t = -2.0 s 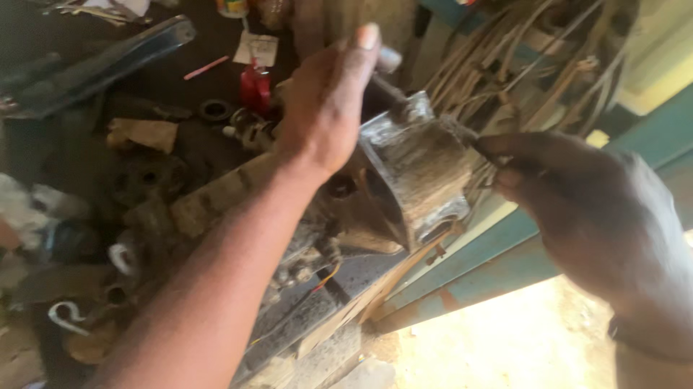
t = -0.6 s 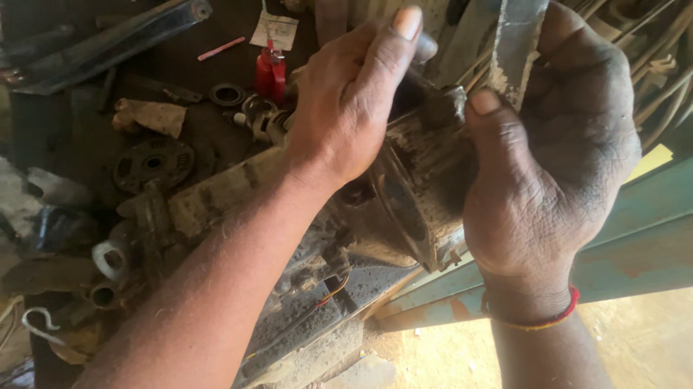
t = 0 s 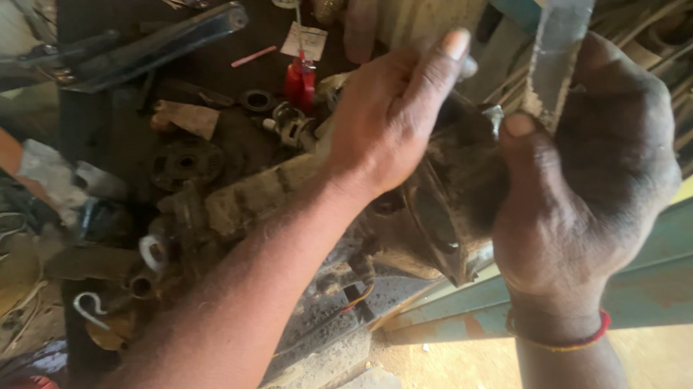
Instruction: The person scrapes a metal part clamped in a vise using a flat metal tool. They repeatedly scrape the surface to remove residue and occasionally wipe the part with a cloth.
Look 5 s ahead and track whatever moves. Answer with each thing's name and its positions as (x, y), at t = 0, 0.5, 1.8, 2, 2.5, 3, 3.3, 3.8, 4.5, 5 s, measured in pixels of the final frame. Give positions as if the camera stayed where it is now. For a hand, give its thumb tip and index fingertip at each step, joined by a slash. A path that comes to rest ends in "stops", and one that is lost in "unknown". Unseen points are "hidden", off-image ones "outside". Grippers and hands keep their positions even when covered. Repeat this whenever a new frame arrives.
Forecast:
flat metal hacksaw blade scraper: (554, 63) (562, 60) outside outside (675, 38) (690, 51) (692, 91) (647, 40) (622, 34) (601, 16)
left hand: (455, 43)/(464, 68) (458, 45)/(464, 72) (464, 32)/(467, 65) (463, 34)/(458, 77) (460, 35)/(464, 66) (465, 32)/(466, 66) (461, 33)/(468, 61) (453, 45)/(463, 72) stops
right hand: (514, 119)/(568, 71) (515, 128)/(564, 89) (566, 90)/(599, 75) (557, 91)/(587, 53) (541, 82)/(549, 79) (544, 90)/(557, 70) (583, 104)/(580, 96) (552, 103)/(554, 92) (534, 111)/(541, 106) (524, 102)/(534, 93)

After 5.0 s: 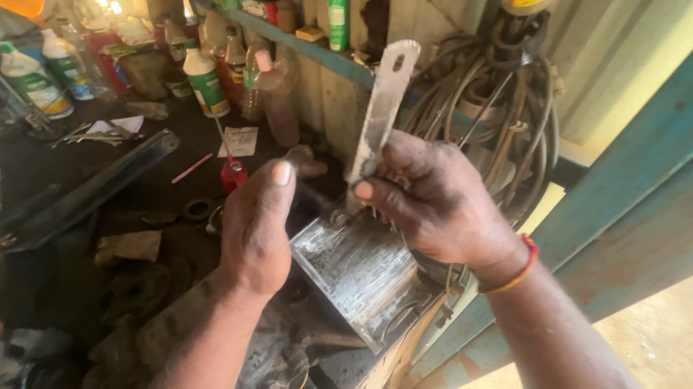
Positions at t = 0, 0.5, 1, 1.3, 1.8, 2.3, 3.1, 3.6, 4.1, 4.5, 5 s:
flat metal hacksaw blade scraper: (380, 119) (385, 124) (379, 130) (386, 131) (388, 140) (406, 119) (510, 240) (439, 323) (427, 325) (390, 341) (396, 339)
right hand: (356, 188)/(359, 181) (358, 190)/(355, 177) (364, 197)/(355, 183) (368, 195)/(366, 180) (372, 199)/(367, 187) (379, 193)/(373, 183) (433, 206)/(440, 206) (390, 264)/(375, 251) (392, 283)/(361, 266) (347, 307)/(330, 298) (343, 289)/(328, 273)

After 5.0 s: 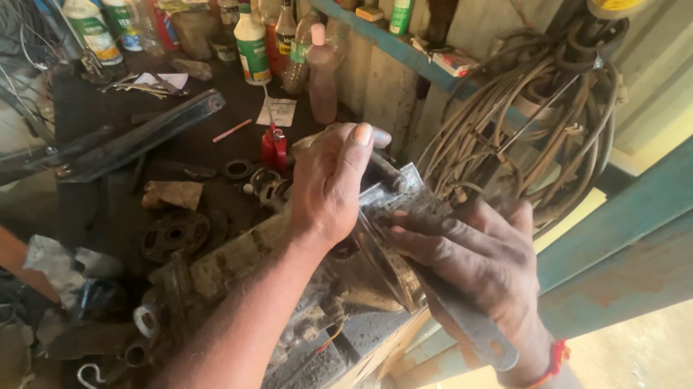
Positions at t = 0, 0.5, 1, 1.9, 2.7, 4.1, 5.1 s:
flat metal hacksaw blade scraper: (453, 297) (481, 256) (479, 197) (447, 237) (479, 324) (472, 315) (462, 302)
left hand: (365, 131)/(381, 141) (363, 131)/(382, 137) (357, 127)/(380, 135) (334, 120)/(371, 123) (349, 126)/(372, 126) stops
right hand: (404, 251)/(397, 233) (408, 225)/(397, 233) (412, 211)/(432, 221) (387, 228)/(384, 222) (445, 300)/(450, 284) (432, 275)/(433, 258) (424, 270)/(438, 249)

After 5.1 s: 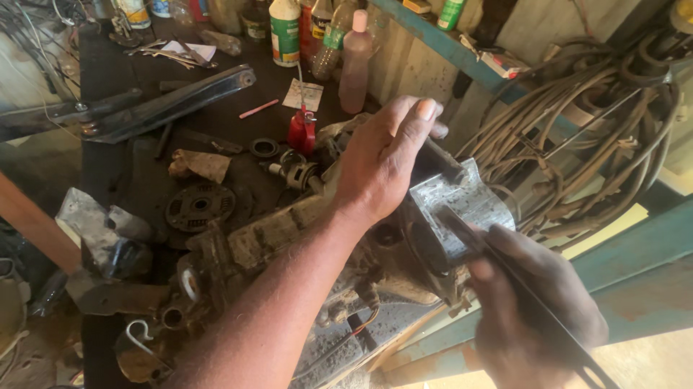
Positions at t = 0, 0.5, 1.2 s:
flat metal hacksaw blade scraper: (522, 294) (537, 272) (533, 258)
right hand: (481, 259)/(500, 240) (461, 227)/(463, 212) (481, 214)/(484, 206)

